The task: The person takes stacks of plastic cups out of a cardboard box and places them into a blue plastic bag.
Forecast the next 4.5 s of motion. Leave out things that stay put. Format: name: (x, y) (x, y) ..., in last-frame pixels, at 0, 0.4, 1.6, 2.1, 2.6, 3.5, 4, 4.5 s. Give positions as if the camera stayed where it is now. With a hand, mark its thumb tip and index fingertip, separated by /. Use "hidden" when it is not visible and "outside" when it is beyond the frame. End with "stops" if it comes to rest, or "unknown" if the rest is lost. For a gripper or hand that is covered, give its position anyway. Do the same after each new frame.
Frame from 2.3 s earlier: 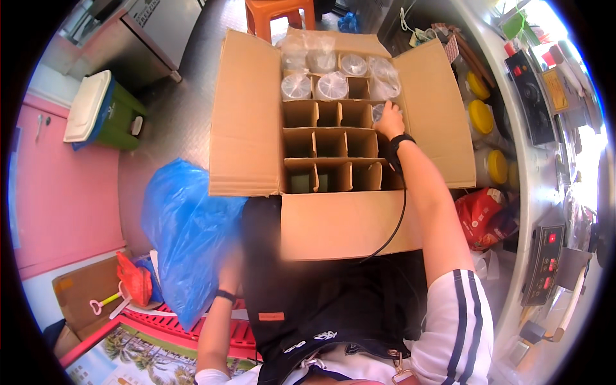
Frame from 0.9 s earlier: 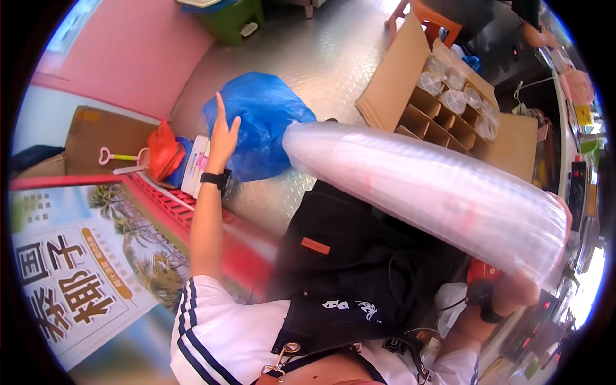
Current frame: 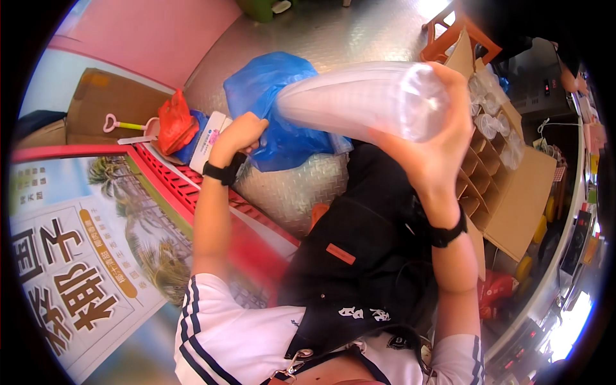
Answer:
blue plastic bag: (274, 111) (240, 97) (263, 95) (274, 106) (265, 99) (281, 90) (265, 90) (294, 77)
wrapped stack of plastic cups: (366, 101) (279, 97) (321, 91) (339, 94) (303, 92) (271, 116) (268, 104) hidden
left hand: (270, 119)/(259, 138) (198, 96)/(202, 69) (320, 195)/(316, 194) (309, 164)/(310, 164) (321, 158)/(323, 155) (225, 84)/(216, 82) (166, 99)/(172, 98) (322, 217)/(317, 215)
right hand: (380, 124)/(426, 70) (284, 121)/(297, 66) (335, 117)/(357, 70) (351, 118)/(376, 77) (302, 106)/(324, 69) (280, 145)/(284, 114) (270, 128)/(282, 88) (326, 110)/(331, 112)

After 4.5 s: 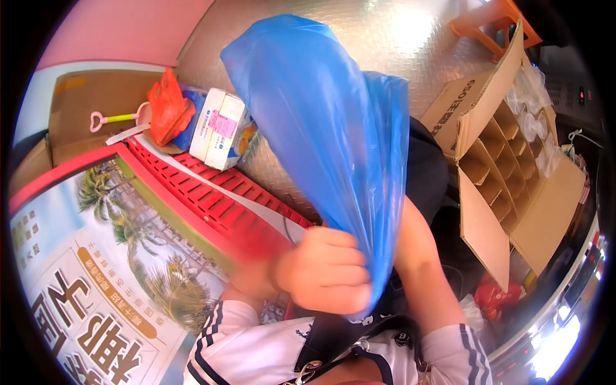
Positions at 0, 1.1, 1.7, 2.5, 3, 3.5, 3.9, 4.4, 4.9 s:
blue plastic bag: (322, 130) (275, 118) (311, 116) (319, 131) (353, 118) (326, 79) (307, 112) (283, 105) (300, 123)
left hand: (352, 285)/(345, 278) (106, 235)/(97, 216) (285, 182)/(287, 179) (347, 169)/(344, 180) (361, 184)/(359, 183) (379, 90)/(373, 91) (101, 180)/(106, 168) (89, 252)/(88, 241) (354, 182)/(367, 167)
right hand: (346, 96)/(352, 95) (408, 45)/(397, 46) (451, 57)/(436, 58) (409, 134)/(410, 107) (448, 204)/(452, 178) (442, 254)/(447, 237) (350, 170)/(367, 137) (339, 116)/(336, 111) (388, 58)/(375, 47)

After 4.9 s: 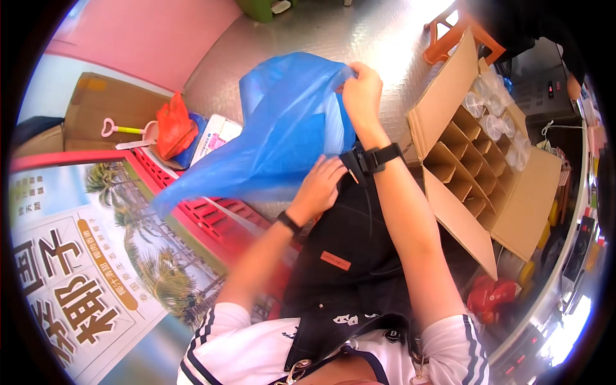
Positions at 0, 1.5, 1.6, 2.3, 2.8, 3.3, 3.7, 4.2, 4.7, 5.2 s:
blue plastic bag: (284, 125) (293, 139) (306, 135) (294, 141) (291, 125) (301, 127) (284, 135) (286, 137) (281, 134) (281, 134)
left hand: (332, 186)/(342, 171) (314, 205)/(314, 201) (319, 205)/(320, 202) (328, 201)/(337, 187) (329, 124)/(328, 115) (322, 113)/(318, 108) (289, 162)/(286, 158) outside outside outside
right hand: (349, 77)/(340, 70) (365, 126)/(393, 122) (375, 122)/(394, 120) (355, 129)/(356, 129) (354, 141)/(353, 140) (379, 142)/(380, 146) (368, 143)/(368, 142) (353, 151)/(357, 146) (402, 213)/(404, 200) (498, 140)/(502, 134)

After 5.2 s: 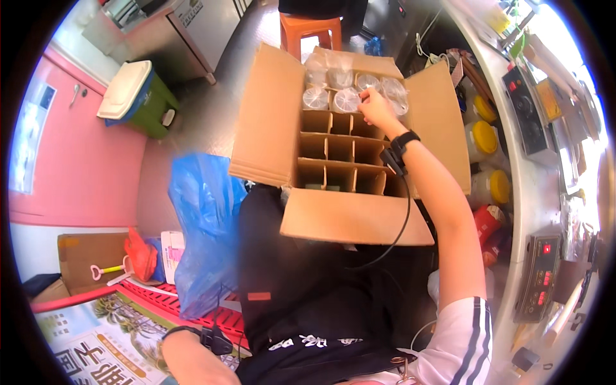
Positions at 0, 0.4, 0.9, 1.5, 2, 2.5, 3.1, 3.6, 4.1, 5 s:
wrapped stack of plastic cups: (316, 98) (316, 98) (317, 93) (264, 30) (165, 264) (154, 179) (158, 196) (207, 163) (267, 288) (232, 281)
wrapped stack of plastic cups: (346, 100) (346, 100) (345, 101) (329, 34) (220, 367) (306, 302) (357, 134) (362, 164) (341, 179) (341, 179)
left hand: outside (194, 381)/(205, 380) (224, 303)/(220, 296) (254, 284)/(251, 257) (283, 246)/(249, 217) (257, 237)/(229, 221) (246, 244)/(221, 228) (246, 250)/(221, 231) (237, 253)/(225, 234) (177, 236)/(175, 231)
right hand: (361, 107)/(363, 99) (321, 106)/(336, 81) (332, 71)/(340, 77) unknown

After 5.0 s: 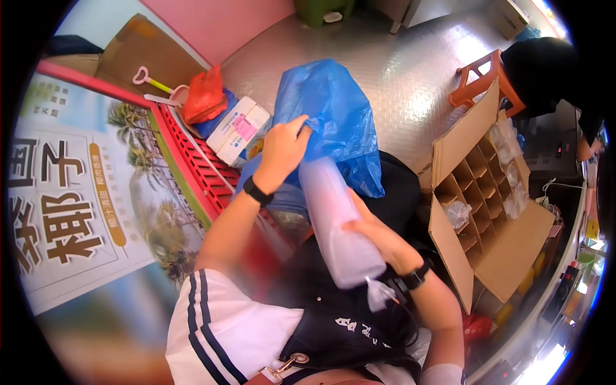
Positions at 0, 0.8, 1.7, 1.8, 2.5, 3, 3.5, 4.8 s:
blue plastic bag: (327, 125) (326, 130) (326, 145) (326, 145) (326, 145) (328, 136) (313, 137) (330, 117)
wrapped stack of plastic cups: (339, 223) (335, 162) (335, 162) (335, 162) (335, 162) hidden hidden hidden
wrapped stack of plastic cups: (456, 214) (456, 214) (469, 311) (465, 309) (398, 249) (354, 263) (306, 147) hidden
left hand: (309, 126)/(306, 118) (274, 100)/(287, 102) (480, 244)/(487, 271) (481, 237)/(491, 257) (403, 252)/(396, 233) (316, 166)/(306, 147) (240, 134)/(240, 122) (357, 161)/(345, 155)
right hand: (344, 226)/(341, 196) (463, 209)/(477, 196) outside outside (406, 338)/(411, 283) (385, 312)/(377, 268) (316, 156)/(329, 133) (422, 310)/(433, 293)

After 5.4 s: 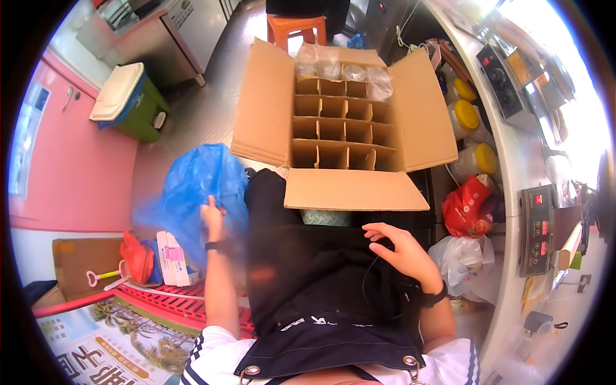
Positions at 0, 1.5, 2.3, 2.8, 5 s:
blue plastic bag: (202, 193) (198, 219) (199, 219) (197, 208) (197, 208)
wrapped stack of plastic cups: (353, 73) (353, 73) (361, 68) (361, 11) hidden
wrapped stack of plastic cups: (378, 77) (389, 82) (388, 77) (399, 37) hidden
left hand: (210, 194)/(215, 201) (227, 217)/(226, 221) (227, 219)/(226, 228) (246, 223)/(239, 212) (191, 160)/(152, 134)
right hand: (375, 247)/(370, 227) (375, 77)/(378, 72) (378, 56)/(378, 56) outside unknown

